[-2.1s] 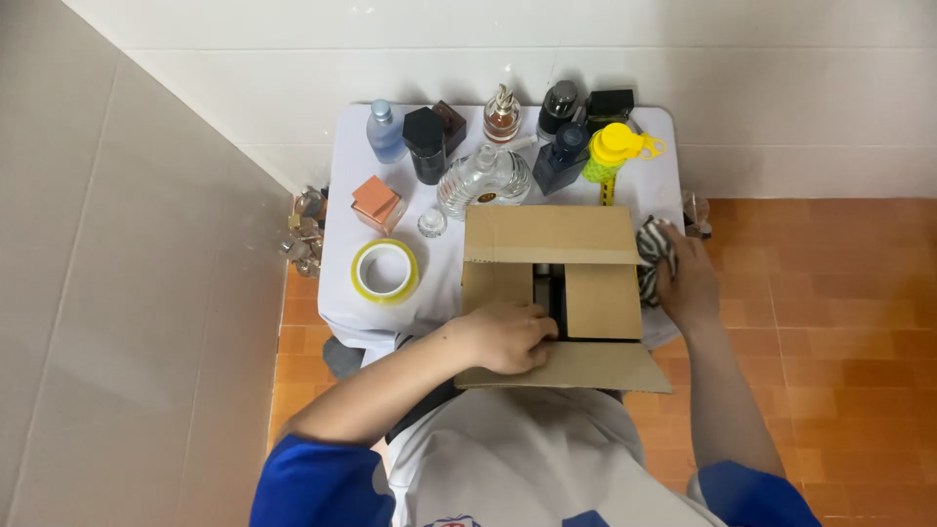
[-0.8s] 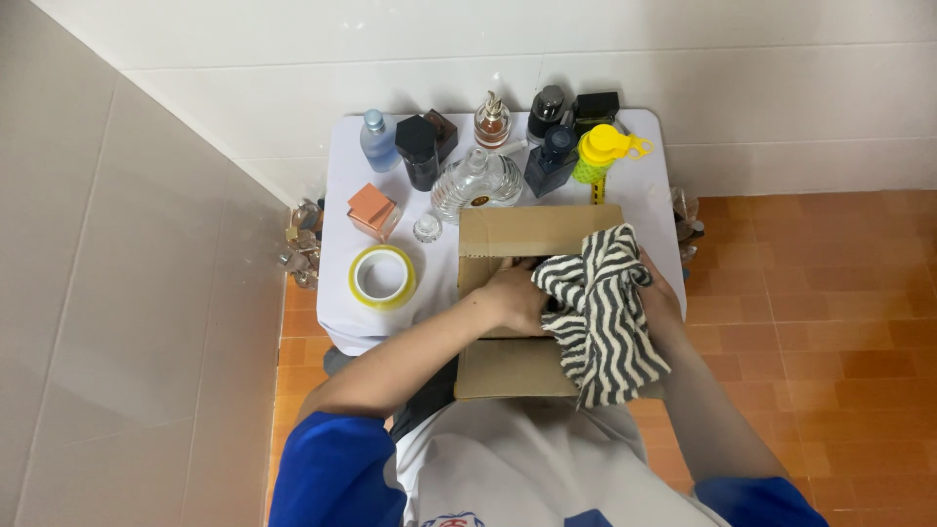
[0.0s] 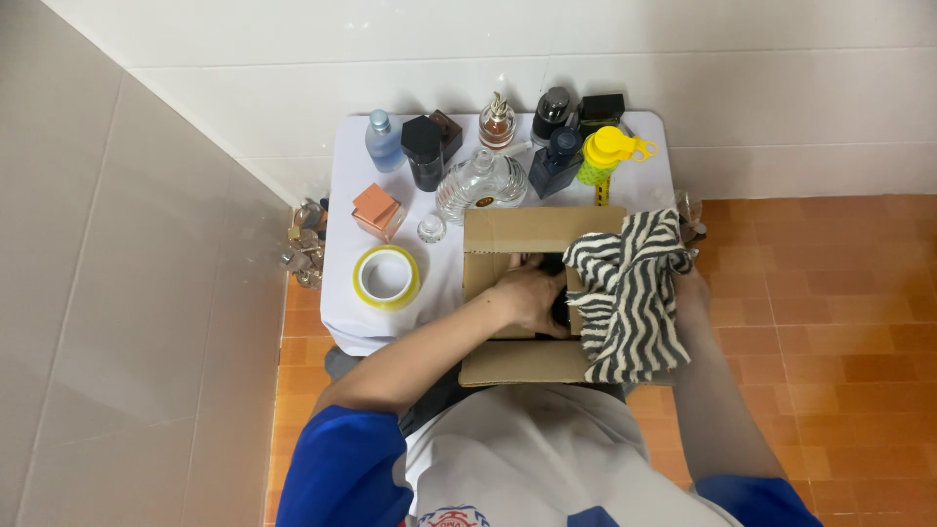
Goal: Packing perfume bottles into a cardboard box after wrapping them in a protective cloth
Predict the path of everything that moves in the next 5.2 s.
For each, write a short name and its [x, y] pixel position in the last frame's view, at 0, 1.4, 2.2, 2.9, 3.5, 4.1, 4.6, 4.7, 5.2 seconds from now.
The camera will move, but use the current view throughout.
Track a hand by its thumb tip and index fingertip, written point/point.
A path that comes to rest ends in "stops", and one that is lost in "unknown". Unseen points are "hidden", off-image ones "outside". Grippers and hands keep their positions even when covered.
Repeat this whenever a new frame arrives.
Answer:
black and white striped cloth: [630, 293] [642, 282] [596, 236] [578, 242] [585, 231] [596, 237] [585, 225] [581, 227] [565, 249]
blue perfume bottle with gold cap: hidden [564, 286] [554, 211] [539, 191] [568, 172] [556, 182] [557, 183] [554, 184] [544, 195]
cardboard box: [556, 296] [560, 279] stops
left hand: [565, 337]/[564, 277] [564, 340]/[573, 251] [567, 279]/[530, 161] [547, 229]/[522, 136] [559, 196]/[559, 137] [567, 199]/[547, 138] [560, 205]/[544, 146] [555, 203]/[541, 147] [532, 210]/[536, 158]
right hand: [638, 259]/[647, 238] [649, 248]/[627, 219] [639, 229]/[617, 191] [584, 247]/[585, 194] [585, 228]/[568, 201] [654, 211]/[586, 209] [541, 217]/[536, 208] [543, 211]/[536, 209] [533, 216]/[529, 220]

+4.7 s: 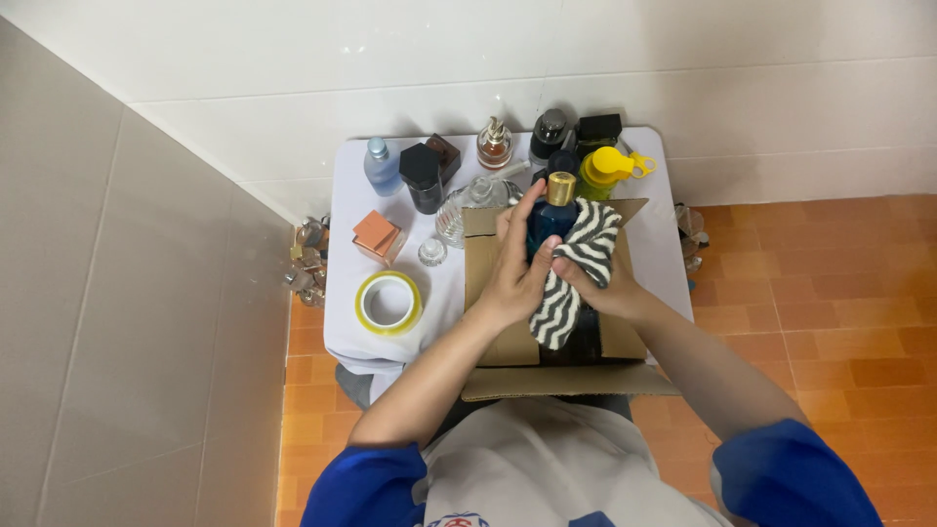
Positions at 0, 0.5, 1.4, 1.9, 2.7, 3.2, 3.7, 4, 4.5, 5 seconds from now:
black and white striped cloth: [580, 263] [565, 282] [581, 268] [578, 273] [576, 273] [578, 273] [579, 271] [578, 269] [582, 271] [572, 280]
blue perfume bottle with gold cap: [552, 221] [543, 232] [557, 223] [550, 229] [552, 229] [553, 233] [550, 231] [551, 235] [548, 242] [543, 242]
left hand: [554, 240]/[538, 184] [531, 248]/[534, 195] [547, 242]/[535, 200] [553, 249]/[544, 202] [529, 235]/[542, 205] [543, 240]/[549, 205] [534, 238]/[536, 196] [516, 235]/[540, 197] [554, 253]/[549, 218] [530, 241]/[539, 216]
right hand: [541, 249]/[534, 246] [532, 251]/[528, 251] [565, 241]/[558, 240] [545, 246]/[541, 239] [527, 254]/[543, 245] [548, 224]/[555, 222] [566, 227]/[576, 230] [526, 245]/[518, 239] [551, 225]/[546, 245] [542, 261]/[537, 262]

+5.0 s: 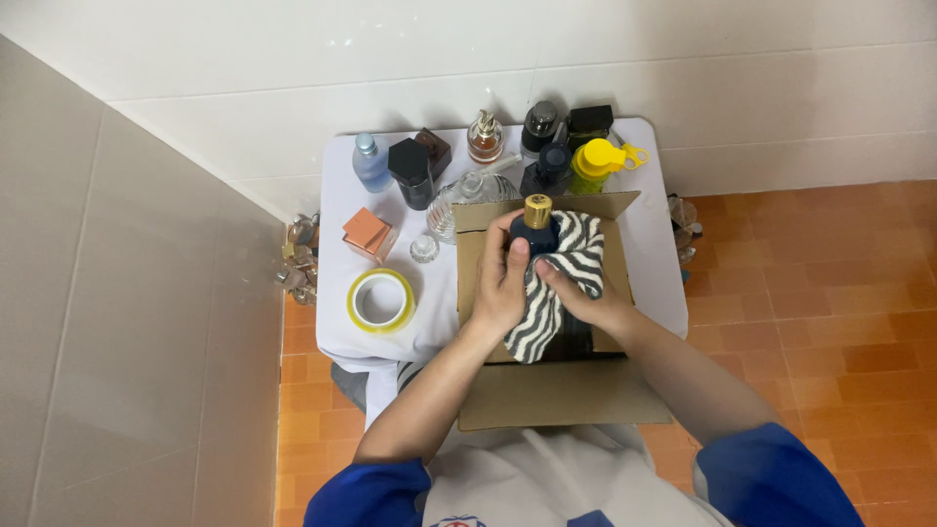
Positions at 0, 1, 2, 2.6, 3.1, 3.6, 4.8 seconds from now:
left hand: [519, 237]/[529, 210] [503, 222]/[521, 222] [496, 226]/[525, 207] [504, 229]/[533, 210] [497, 232]/[525, 213] [499, 225]/[531, 212] [499, 236]/[519, 204]
right hand: [533, 256]/[528, 257] [534, 267]/[541, 255] [493, 254]/[534, 228] [513, 245]/[533, 221] [513, 253]/[542, 213] [527, 266]/[543, 233] [504, 262]/[548, 214]

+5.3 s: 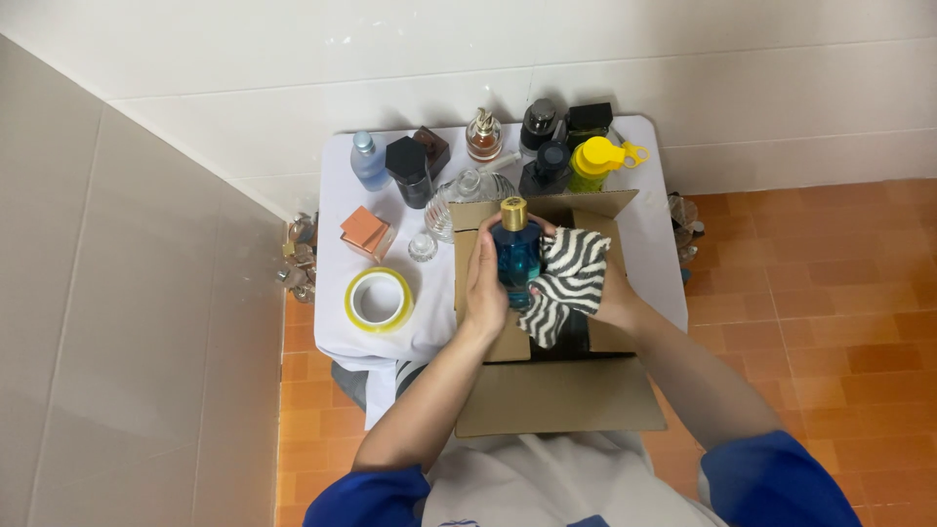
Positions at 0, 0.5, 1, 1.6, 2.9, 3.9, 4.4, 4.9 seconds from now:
black and white striped cloth: [570, 278] [576, 264] [577, 265] [581, 265] [583, 272] [574, 274] [571, 273] [599, 266]
blue perfume bottle with gold cap: [517, 253] [527, 250] [520, 257] [517, 257] [390, 186] [327, 149] [335, 144] [338, 150]
left hand: [488, 237]/[511, 212] [533, 250]/[529, 229] [516, 248]/[526, 230] [509, 251]/[527, 232] [403, 205]/[381, 172] [343, 158]/[317, 126] [339, 162]/[329, 132] [406, 171]/[432, 180]
right hand: [506, 263]/[544, 212] [509, 258]/[540, 205] [522, 259]/[547, 205] [533, 258]/[551, 202] [568, 262]/[568, 224] [570, 263]/[554, 245] [565, 261]/[552, 240] [631, 258]/[602, 225]

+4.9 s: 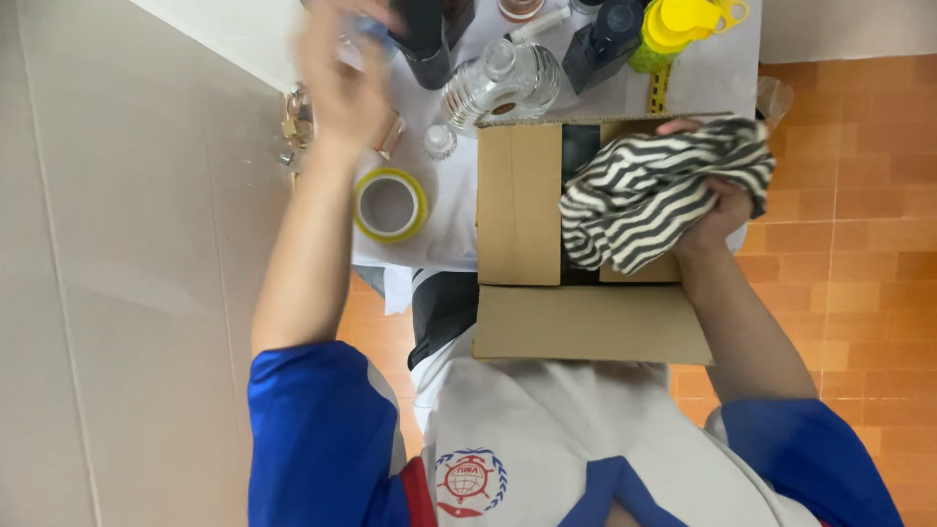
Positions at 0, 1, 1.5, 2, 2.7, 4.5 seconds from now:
black and white striped cloth: [662, 190] [719, 213] [699, 215] [648, 241] [673, 202] [668, 185]
clear spray bottle with white label: hidden hidden hidden hidden [576, 226] [605, 195]
cardboard box: [583, 227] [580, 212] [581, 207] [583, 209] [577, 224] [577, 224]
left hand: [412, 76]/[452, 80] [607, 150]/[595, 133] [590, 177]/[579, 189] [556, 210]/[546, 199] [537, 266]/[529, 168] [623, 215]/[616, 144]
right hand: [709, 184]/[675, 135] [786, 211]/[720, 160] [742, 217]/[699, 134] [624, 237]/[613, 200] [708, 188]/[683, 162] [634, 244]/[634, 206]

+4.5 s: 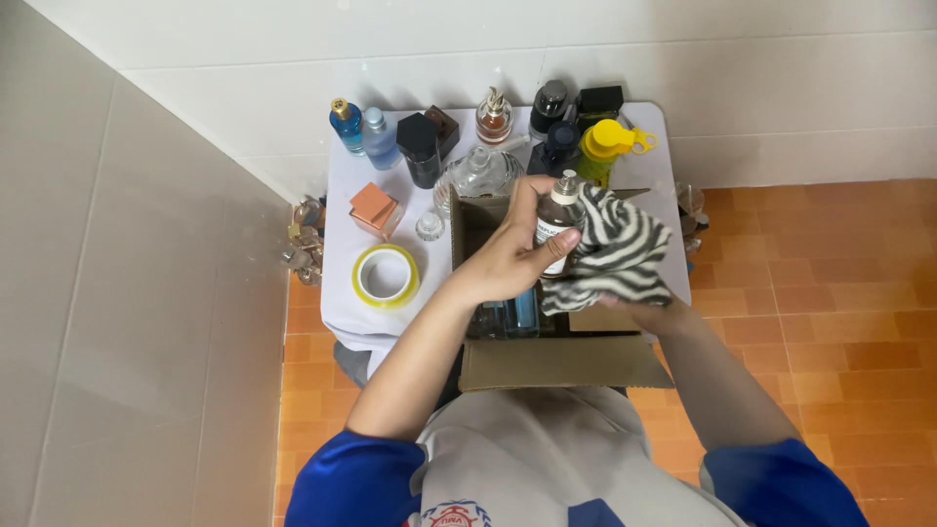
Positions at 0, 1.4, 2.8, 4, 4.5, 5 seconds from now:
black and white striped cloth: [615, 252] [581, 241] [564, 255] [575, 246] [569, 252] [569, 255]
clear spray bottle with white label: [558, 227] [540, 212] [547, 221] [547, 216] [540, 219] [529, 223]
left hand: [571, 237]/[562, 192] [532, 217]/[529, 181] [519, 225]/[541, 194] [545, 229]/[536, 194] [533, 225]/[531, 186] [530, 229]/[523, 199]
right hand: [595, 301]/[591, 270] [584, 261]/[571, 246] [545, 253]/[548, 241] [562, 240]/[561, 240] [546, 255]/[551, 251] [557, 239]/[561, 252]

